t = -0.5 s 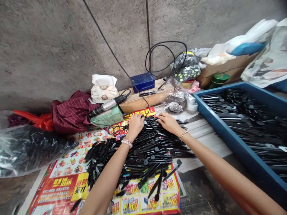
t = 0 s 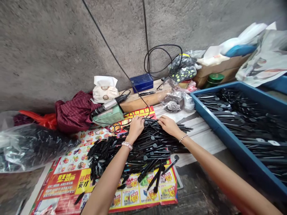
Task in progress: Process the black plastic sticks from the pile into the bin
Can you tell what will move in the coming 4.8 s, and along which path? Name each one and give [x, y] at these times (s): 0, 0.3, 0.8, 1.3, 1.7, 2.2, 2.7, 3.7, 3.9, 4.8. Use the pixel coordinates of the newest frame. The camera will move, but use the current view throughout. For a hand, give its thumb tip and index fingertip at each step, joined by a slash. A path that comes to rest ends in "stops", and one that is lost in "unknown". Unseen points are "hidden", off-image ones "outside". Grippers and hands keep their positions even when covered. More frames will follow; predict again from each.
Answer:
pile of black plastic sticks: [150, 145] [150, 149] [152, 155] [154, 155] [155, 153] [156, 162] stops
black plastic stick with round head: hidden hidden hidden hidden hidden hidden hidden [189, 186] [187, 207] outside
small black plastic clip: hidden hidden hidden hidden hidden hidden [81, 208] [116, 206] [132, 209] outside
left hand: [144, 119]/[144, 119] [145, 121]/[146, 121] [146, 126]/[148, 124] [145, 125]/[147, 123] [144, 125]/[146, 123] [134, 150]/[136, 144] [81, 204]/[85, 197] [117, 211]/[116, 203] [131, 213]/[130, 205] outside
right hand: [158, 121]/[157, 123] [160, 124]/[159, 126] [163, 132]/[160, 133] [166, 134]/[161, 132] [189, 137]/[179, 134] unknown

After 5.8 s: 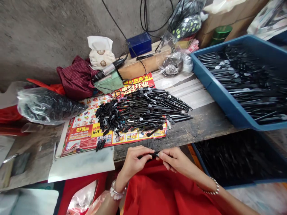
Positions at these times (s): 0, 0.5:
right hand: [157, 153]/[159, 165] [162, 159]/[157, 162]

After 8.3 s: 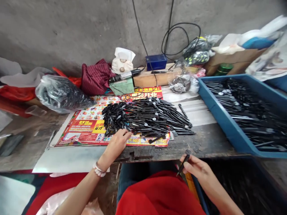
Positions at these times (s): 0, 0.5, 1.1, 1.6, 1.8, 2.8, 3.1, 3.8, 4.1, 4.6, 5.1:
black plastic stick with round head: [183, 165] [183, 162] [194, 127] [178, 150] [167, 169] [163, 176] [163, 176] [163, 174] [163, 175] [162, 175] [161, 170]
small black plastic clip: hidden [127, 138] [134, 150] [144, 149] [154, 154] [155, 173] [157, 173] [159, 172] [159, 173] [157, 170] [156, 168]
left hand: [128, 137]/[132, 134] [129, 138]/[131, 138] [133, 147]/[134, 146] [143, 149]/[143, 146] [152, 154]/[154, 153] [158, 176]/[163, 174] [158, 174]/[163, 173] [157, 171]/[163, 171] [155, 171]/[162, 172] [151, 173]/[162, 171] [155, 168]/[160, 168]
right hand: [184, 161]/[182, 161] [185, 165]/[185, 163] [196, 130]/[192, 127] [180, 152]/[177, 152] [169, 169]/[168, 180] [164, 174]/[165, 187] [164, 173]/[163, 186] [165, 172]/[161, 184] [164, 172]/[161, 186] [163, 174]/[160, 186] [165, 174]/[161, 182]

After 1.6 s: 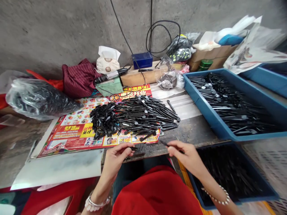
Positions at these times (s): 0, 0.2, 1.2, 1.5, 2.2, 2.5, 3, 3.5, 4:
black plastic stick with round head: [167, 145] [158, 165] [154, 172] [154, 172] [154, 171] [154, 171] [153, 172] [152, 167] [153, 160]
small black plastic clip: [134, 149] [144, 153] [147, 171] [148, 171] [149, 169] [150, 170] [148, 168] [147, 165] [148, 158]
left hand: [132, 149]/[133, 146] [141, 153]/[144, 151] [149, 173]/[154, 171] [149, 171]/[154, 170] [148, 169]/[154, 168] [146, 169]/[153, 168] [142, 172]/[153, 168] [146, 166]/[151, 165] [146, 159]/[150, 158]
right hand: [169, 147]/[166, 147] [159, 165]/[159, 176] [155, 171]/[156, 183] [155, 170]/[154, 183] [155, 168]/[153, 181] [154, 169]/[153, 182] [153, 171]/[152, 183] [155, 171]/[152, 179] [152, 162]/[150, 170]

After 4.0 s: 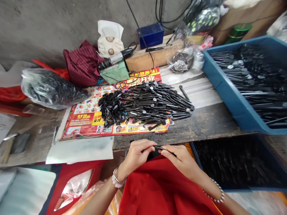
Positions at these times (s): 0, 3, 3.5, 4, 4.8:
black plastic stick with round head: [184, 93] hidden hidden [182, 133] [157, 146]
small black plastic clip: hidden hidden hidden [99, 120] [149, 142]
left hand: [154, 147]/[158, 147] [106, 130]/[105, 124] [107, 127]/[109, 123] [100, 121]/[103, 119] [148, 143]/[151, 141]

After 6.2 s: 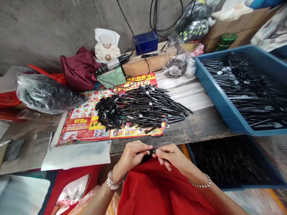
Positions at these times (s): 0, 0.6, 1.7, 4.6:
left hand: [150, 151]/[153, 149] [148, 148]/[153, 144] [148, 147]/[152, 144] [108, 136]/[112, 135]
right hand: [155, 151]/[160, 163] [154, 148]/[155, 157] [159, 150]/[153, 149] unknown

